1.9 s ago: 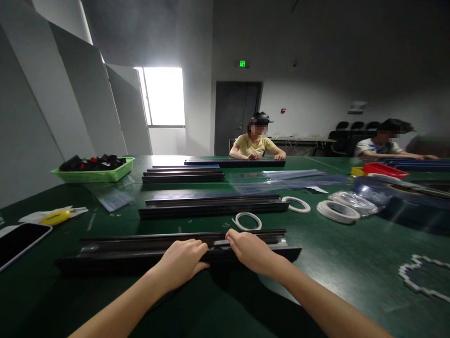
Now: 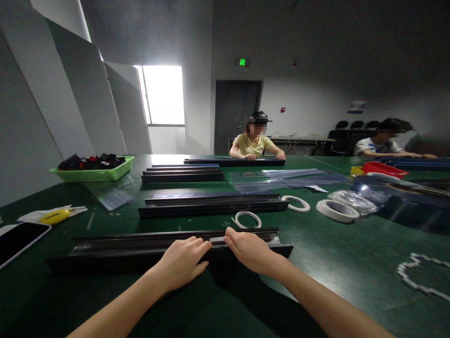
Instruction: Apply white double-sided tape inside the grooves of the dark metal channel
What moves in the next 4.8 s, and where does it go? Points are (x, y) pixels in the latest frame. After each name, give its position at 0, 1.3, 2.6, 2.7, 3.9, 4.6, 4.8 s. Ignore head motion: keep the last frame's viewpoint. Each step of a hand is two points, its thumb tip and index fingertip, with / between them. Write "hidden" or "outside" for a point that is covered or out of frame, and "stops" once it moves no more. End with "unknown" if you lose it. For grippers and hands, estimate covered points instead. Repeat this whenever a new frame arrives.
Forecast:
long dark metal channel: (172, 252) (172, 251) (163, 252) stops
left hand: (208, 261)/(212, 250) (206, 260)/(208, 252) (199, 260)/(198, 257) (201, 261)/(199, 257) (203, 261)/(201, 257) (208, 262)/(207, 255) (208, 261)/(207, 255)

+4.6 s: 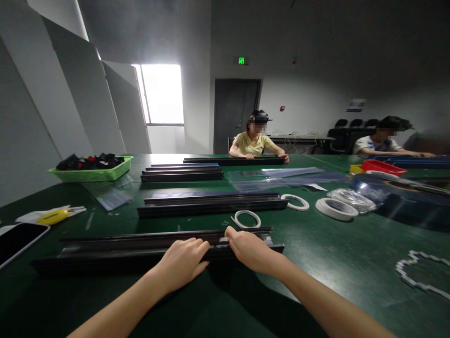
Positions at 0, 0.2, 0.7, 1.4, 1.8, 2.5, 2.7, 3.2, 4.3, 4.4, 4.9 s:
long dark metal channel: (162, 253) (162, 253) (163, 253) (152, 253) (151, 253) (147, 254) (146, 254) (146, 254) (140, 254) stops
left hand: (207, 261)/(207, 254) (208, 261)/(206, 254) (205, 261)/(205, 254) (210, 263)/(209, 253) (208, 260)/(208, 254) (203, 262)/(200, 257) (204, 261)/(201, 257) (207, 262)/(201, 255) (201, 259)/(194, 257) (200, 258)/(193, 257) (207, 259)/(210, 251)

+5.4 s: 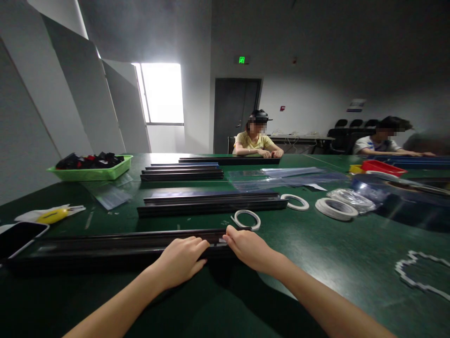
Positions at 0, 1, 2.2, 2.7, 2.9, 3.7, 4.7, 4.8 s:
left hand: (205, 259)/(208, 251) (205, 259)/(207, 251) (204, 259)/(202, 254) (205, 259)/(202, 254) (205, 259)/(202, 253) (198, 260)/(195, 256) (207, 259)/(210, 251) unknown

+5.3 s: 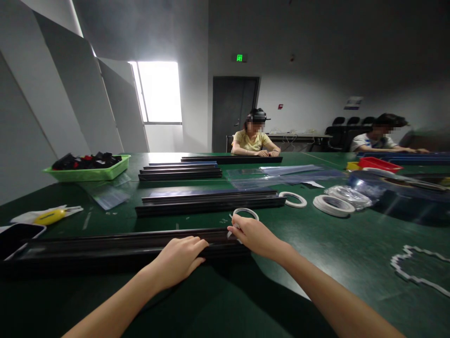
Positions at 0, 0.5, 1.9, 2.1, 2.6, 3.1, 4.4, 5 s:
crinkled white tape backing strip: (230, 233) (232, 231) (236, 231) (237, 233) (236, 230) (236, 228) (248, 211) (279, 262)
right hand: (230, 227)/(235, 230) (232, 223)/(236, 231) (231, 226)/(235, 227) (232, 224)/(235, 227) (233, 220)/(238, 228) (233, 219)/(239, 227) (246, 215)/(241, 218) (246, 224)/(237, 214)

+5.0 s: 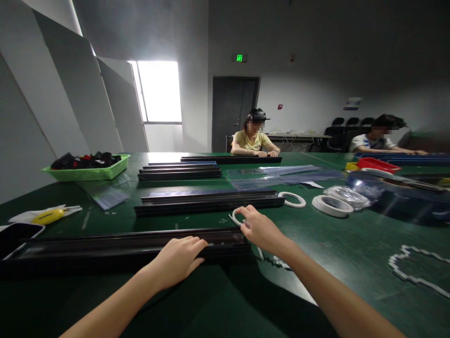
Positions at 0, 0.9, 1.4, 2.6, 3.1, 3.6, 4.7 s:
long dark metal channel: (130, 253) (131, 252) (131, 252) (145, 250) (162, 249) (166, 249) (203, 250)
crinkled white tape backing strip: (278, 262) (270, 262) (357, 284) stops
left hand: (204, 257)/(207, 249) (204, 257)/(207, 249) (204, 257)/(208, 248) (203, 255)/(205, 246) (205, 258)/(199, 252) stops
right hand: (245, 224)/(236, 213) (241, 219)/(247, 229) (226, 235)/(224, 222) (223, 256)/(221, 226) (235, 263)/(228, 230) (226, 243)/(226, 231) (230, 248)/(237, 256)

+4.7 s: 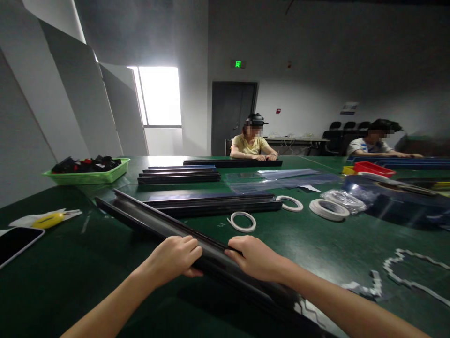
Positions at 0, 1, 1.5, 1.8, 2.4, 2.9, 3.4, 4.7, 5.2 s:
long dark metal channel: (200, 253) (211, 249) (213, 246) (214, 248) (219, 244) (237, 236) (250, 242) (270, 246) (278, 245)
left hand: (201, 268)/(195, 257) (209, 265)/(203, 244) (210, 265)/(206, 242) (210, 265)/(206, 244) (208, 268)/(216, 236) (194, 245)/(197, 241) (192, 237)/(191, 237) (185, 237)/(188, 235) (184, 239)/(187, 242)
right hand: (227, 252)/(234, 260) (225, 247)/(214, 241) (225, 246)/(213, 242) (224, 249)/(219, 246) (224, 247)/(224, 247) (224, 248)/(224, 251) (223, 252)/(221, 254) (232, 259)/(227, 252) (221, 258)/(231, 252)

